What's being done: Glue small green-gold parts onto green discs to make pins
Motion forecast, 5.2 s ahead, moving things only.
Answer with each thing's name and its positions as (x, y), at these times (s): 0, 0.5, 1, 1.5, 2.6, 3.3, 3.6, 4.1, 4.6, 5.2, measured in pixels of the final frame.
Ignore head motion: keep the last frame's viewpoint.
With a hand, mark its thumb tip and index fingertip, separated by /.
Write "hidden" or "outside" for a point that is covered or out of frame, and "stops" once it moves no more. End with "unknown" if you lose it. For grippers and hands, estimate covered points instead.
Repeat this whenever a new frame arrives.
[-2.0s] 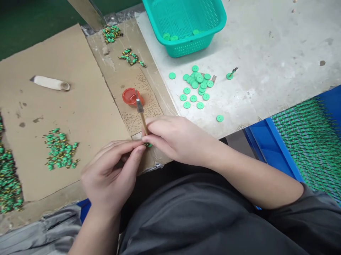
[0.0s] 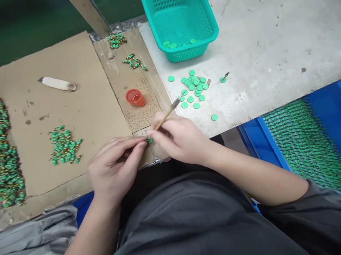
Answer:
wooden glue applicator stick: (166, 116) (150, 110) (144, 114) (129, 113) (195, 124) (258, 143) (264, 139) (263, 133) (284, 127) hidden
green disc pin with green-gold part: (149, 140) (149, 142) (147, 142) hidden (101, 196) (208, 73) (210, 74) (230, 69) (235, 73) (235, 73)
green disc: (214, 118) (214, 118) (214, 118) (214, 118) (214, 118) (214, 118) (214, 118) (214, 118) (188, 128) (148, 143)
right hand: (145, 132)/(150, 141) (139, 132)/(154, 141) (135, 134)/(149, 144) (131, 134)/(142, 143) (170, 136)/(177, 147) (241, 144)/(236, 155) (249, 139)/(240, 150) (246, 136)/(242, 147) (266, 131)/(256, 138) unknown

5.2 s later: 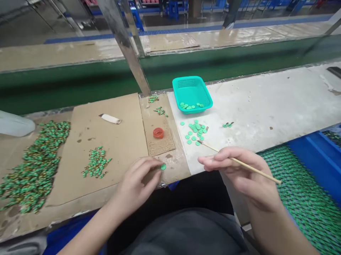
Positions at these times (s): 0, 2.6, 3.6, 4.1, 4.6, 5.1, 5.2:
wooden glue applicator stick: (240, 162) (170, 131) (169, 166) (168, 165) (169, 152) (166, 119) (166, 119)
left hand: (158, 170)/(162, 166) (160, 186)/(165, 176) (162, 192)/(166, 177) (163, 195)/(166, 178) (161, 192)/(165, 177) (161, 188)/(165, 176) (160, 187)/(165, 175)
right hand: (232, 176)/(218, 162) (156, 134)/(161, 141) (158, 166)/(156, 163) (157, 166)/(156, 164) (159, 155)/(160, 158) (152, 126)/(154, 134) (152, 127)/(154, 134)

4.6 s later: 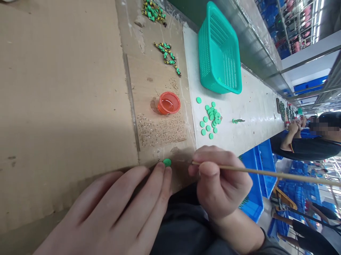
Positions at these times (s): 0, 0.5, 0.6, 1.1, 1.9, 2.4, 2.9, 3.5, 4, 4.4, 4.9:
wooden glue applicator stick: (250, 171) (229, 86) (226, 85) (257, 91) (230, 186) (226, 199) (230, 170) (206, 207) (224, 186) (193, 177) (282, 226)
green disc: (167, 162) (166, 162) (165, 162) (165, 162) (166, 162) (167, 162) (167, 161) (172, 167) (169, 165) (171, 168) (224, 235)
left hand: (151, 206)/(167, 184) (153, 200)/(165, 181) (152, 201)/(164, 180) (153, 202)/(165, 180) (153, 203)/(167, 182) (151, 205)/(166, 186) (147, 202)/(166, 185) (158, 193)/(167, 178) (163, 192)/(170, 177) (163, 193)/(170, 182) (219, 237)/(199, 241)
right hand: (201, 162)/(191, 163) (178, 86)/(175, 105) (175, 86)/(173, 105) (191, 89)/(186, 108) (179, 173)/(174, 175) (170, 182)/(171, 177) (197, 162)/(188, 161) (187, 181)/(178, 184) (200, 164)/(195, 165) (174, 170)/(173, 172) unknown

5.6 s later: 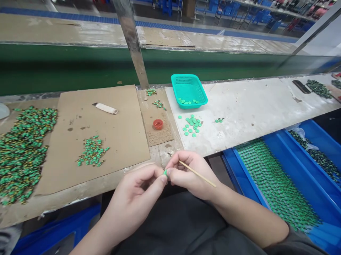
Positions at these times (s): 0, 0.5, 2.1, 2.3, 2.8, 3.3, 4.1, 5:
wooden glue applicator stick: (192, 170) (194, 171) (187, 166) (201, 150) (200, 146) (187, 112) (166, 111) (165, 109)
green disc: (165, 172) (161, 175) (161, 160) (158, 149) (161, 147) (161, 150) stops
left hand: (167, 174)/(159, 194) (164, 176)/(154, 196) (163, 161)/(157, 176) (161, 153)/(153, 168) (158, 150)/(158, 151) (156, 160)/(161, 154) (156, 161)/(162, 156) (159, 163)/(166, 157)
right hand: (159, 178)/(168, 174) (156, 172)/(160, 178) (165, 158)/(168, 160) (181, 136)/(181, 149) (181, 138)/(178, 141) (169, 117)/(169, 124) (152, 117)/(157, 125) (151, 116)/(158, 124)

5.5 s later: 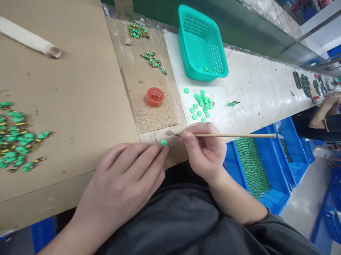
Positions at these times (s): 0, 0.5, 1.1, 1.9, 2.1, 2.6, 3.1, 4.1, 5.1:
wooden glue applicator stick: (224, 135) (206, 157) (198, 155) (200, 121) (199, 130) (207, 153) (202, 154) (206, 148) (210, 143)
left hand: (157, 165)/(170, 151) (157, 170)/(165, 158) (159, 175)/(165, 158) (156, 174)/(165, 159) (156, 175)/(165, 160) (157, 176)/(166, 158) (156, 177)/(165, 159) (155, 175)/(166, 156) (152, 170)/(166, 155)
right hand: (183, 136)/(182, 140) (168, 149)/(165, 151) (166, 151)/(162, 148) (166, 123)/(165, 128) (170, 127)/(166, 128) (170, 149)/(168, 152) (167, 148)/(165, 151) (172, 143)/(169, 149) (178, 140)/(175, 141)

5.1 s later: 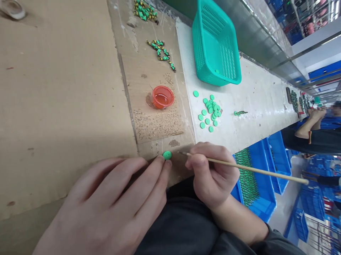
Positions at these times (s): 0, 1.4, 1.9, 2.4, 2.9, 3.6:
wooden glue applicator stick: (237, 166) (245, 190) (265, 205) (291, 206) (219, 186) (232, 148)
small green-gold part: hidden hidden hidden hidden (172, 192) (170, 156)
right hand: (192, 157)/(188, 157) (218, 169)/(208, 174) (216, 193)/(206, 202) unknown

